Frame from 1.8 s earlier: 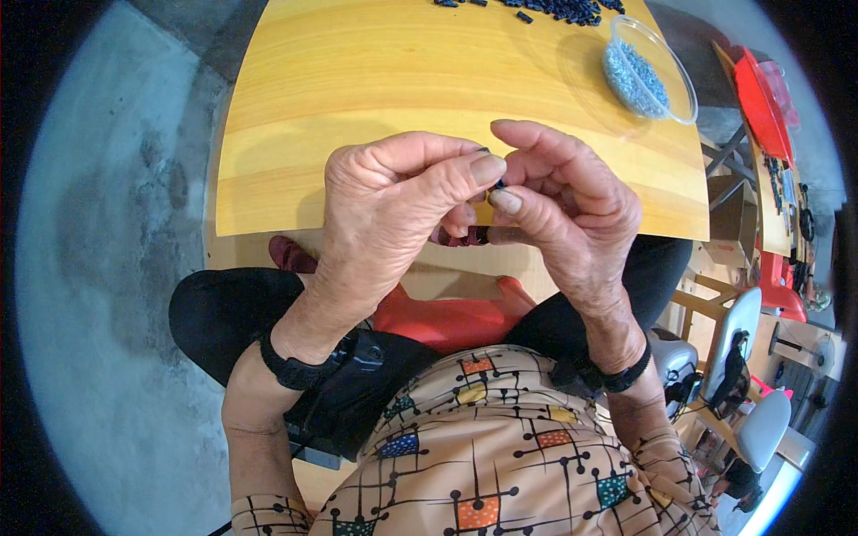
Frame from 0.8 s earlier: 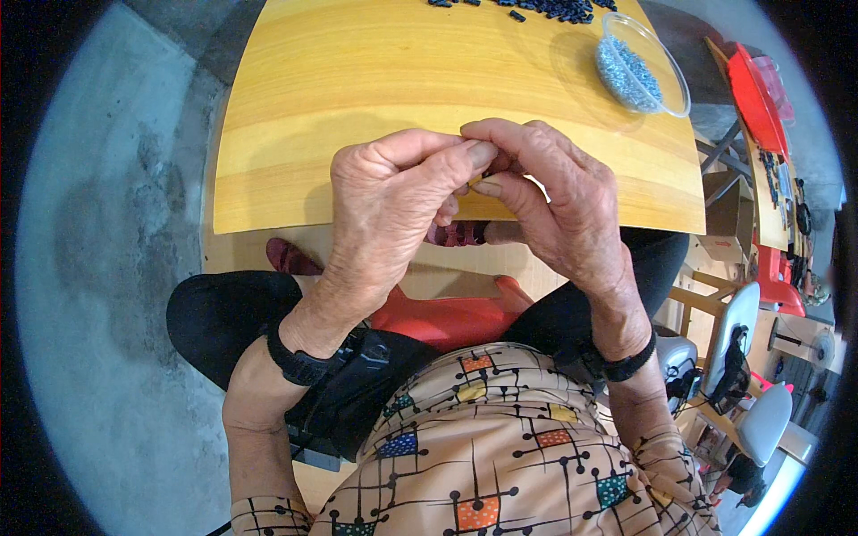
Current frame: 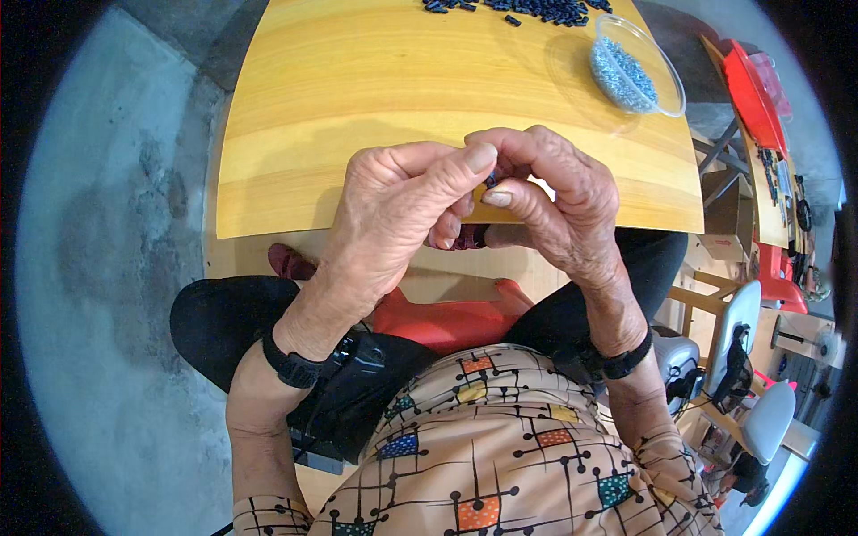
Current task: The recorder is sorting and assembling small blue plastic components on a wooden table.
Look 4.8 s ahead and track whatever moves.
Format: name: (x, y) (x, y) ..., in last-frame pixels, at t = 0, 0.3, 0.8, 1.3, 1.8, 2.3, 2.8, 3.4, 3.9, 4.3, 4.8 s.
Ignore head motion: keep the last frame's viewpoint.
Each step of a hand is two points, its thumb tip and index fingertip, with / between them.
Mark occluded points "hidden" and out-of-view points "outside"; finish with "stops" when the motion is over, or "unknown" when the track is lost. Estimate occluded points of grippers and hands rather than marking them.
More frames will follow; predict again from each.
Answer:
dark blue plastic component: (491, 178) (503, 191) (526, 214) (579, 273) (605, 295) (552, 208) (668, 170) hidden hidden hidden hidden
left hand: (484, 154)/(484, 186) (483, 157)/(488, 183) (518, 182)/(525, 208) (567, 246)/(578, 258) (582, 248)/(575, 236) (525, 179)/(542, 218) (581, 183)/(597, 225) (492, 107)/(505, 106) (435, 90)/(453, 86) (416, 91)/(438, 89) (435, 91)/(452, 90)
right hand: (486, 194)/(482, 144) (480, 191)/(481, 139) (512, 239)/(485, 154) (554, 370)/(512, 219) (568, 390)/(515, 274) (527, 254)/(498, 197) (648, 186)/(630, 141) (718, 139)/(731, 122) (494, 21)/(487, 3) (445, 16)/(441, 8) (481, 35)/(488, 35)

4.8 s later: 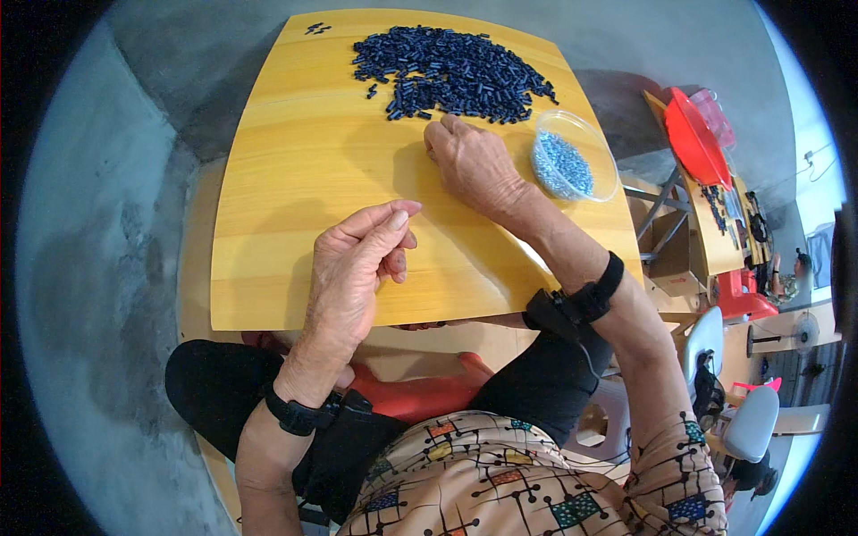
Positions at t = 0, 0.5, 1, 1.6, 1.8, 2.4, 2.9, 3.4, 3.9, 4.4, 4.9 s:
dark blue plastic sleeve: (465, 127) (465, 127) (442, 162) (434, 220) (425, 214) (427, 214) (438, 230) (441, 235) (417, 218) (425, 226) (427, 217)
left hand: (401, 217)/(414, 212) (415, 213)/(427, 210) (418, 210)/(418, 193) (424, 215)/(428, 208) (412, 206)/(419, 199) (411, 208)/(429, 202) (440, 237)/(442, 219) (445, 249)/(443, 227) (418, 227)/(421, 210) (414, 223)/(418, 211) (411, 217)/(419, 209)
right hand: (439, 146)/(445, 145) (476, 134)/(474, 120) (452, 166)/(456, 163) (578, 150)/(574, 135) (564, 157)/(562, 142) (560, 165)/(561, 163) (562, 168)/(558, 161) (584, 141)/(581, 144) (597, 138)/(590, 130) (575, 150)/(570, 143) (581, 147)/(576, 139)

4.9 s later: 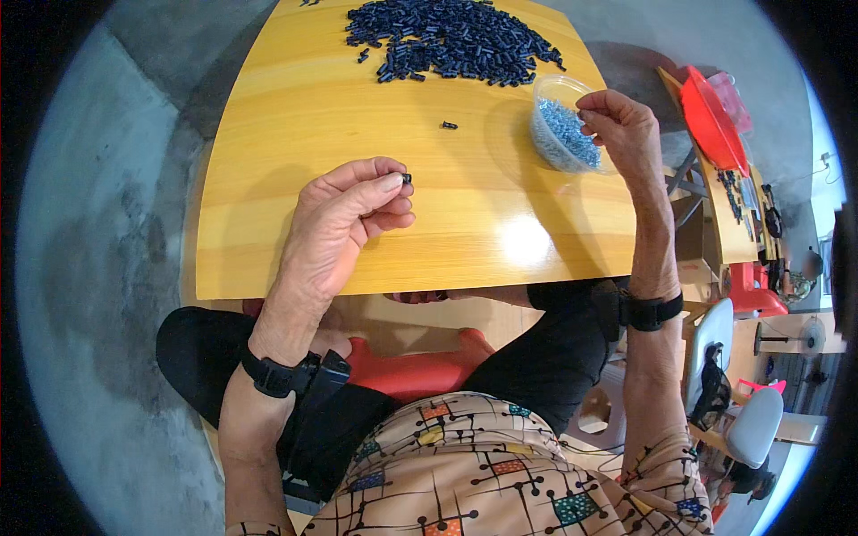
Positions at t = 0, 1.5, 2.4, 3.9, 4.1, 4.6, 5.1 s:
dark blue plastic sleeve: (406, 178) (403, 186) (410, 188) (418, 187) (420, 183) (442, 181) (459, 177)
left hand: (389, 178)/(400, 171) (385, 183)/(396, 176) (393, 184)/(401, 177) (401, 184)/(412, 174) (403, 178)/(413, 173) (424, 178)/(433, 171) (447, 173)/(452, 165)
right hand: (586, 112)/(581, 104) (597, 114)/(593, 109) (568, 130)/(568, 125) (594, 106)/(576, 104) (597, 104)/(577, 101) (594, 104)/(582, 97) (590, 110)/(579, 102)

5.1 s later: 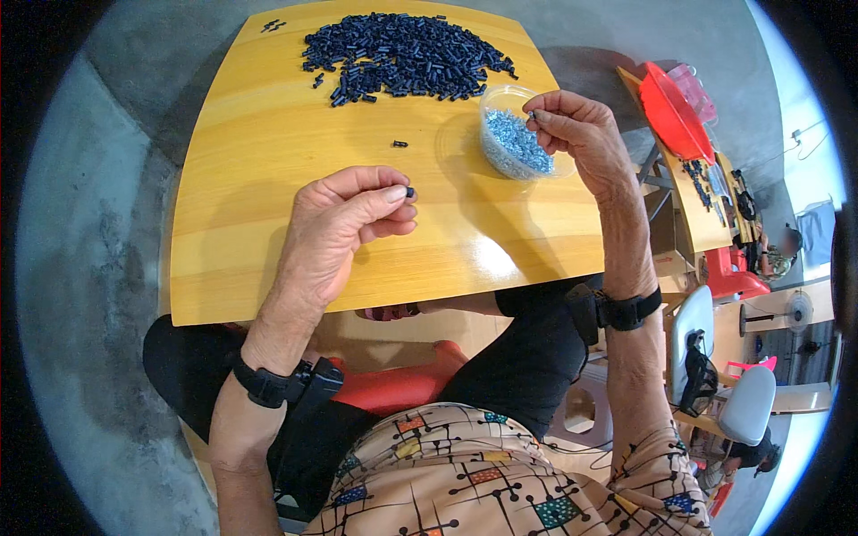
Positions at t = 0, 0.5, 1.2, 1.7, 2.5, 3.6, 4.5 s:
dark blue plastic sleeve: (409, 193) (428, 176) hidden hidden (418, 195) hidden hidden
small silver-blue metal spring: (534, 117) (438, 172) (425, 187) (424, 188) (426, 197) (433, 193) (446, 213)
left hand: (396, 190)/(402, 182) (419, 184)/(424, 176) (404, 188)/(408, 183) (401, 188)/(402, 184) (407, 191)/(413, 193) (412, 193)/(413, 191) (422, 205)/(431, 199)
right hand: (539, 114)/(528, 108) (448, 169)/(436, 168) (436, 189)/(425, 172) (430, 199)/(437, 151) (426, 205)/(439, 147) (446, 189)/(433, 161) (456, 211)/(425, 197)

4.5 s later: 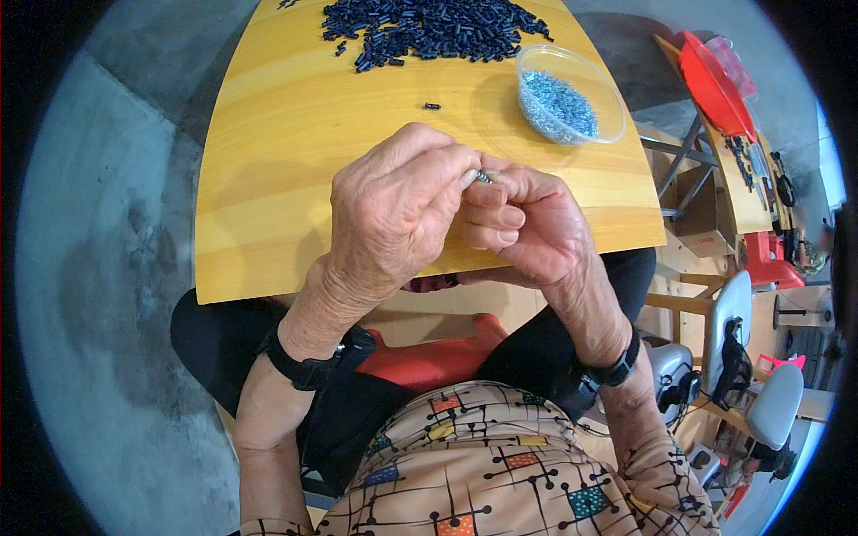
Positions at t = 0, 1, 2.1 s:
left hand: (457, 167)/(466, 161) (461, 173)/(463, 164) (455, 200)/(455, 193)
right hand: (495, 175)/(461, 160) (583, 105)/(570, 95) (540, 107)/(537, 100)

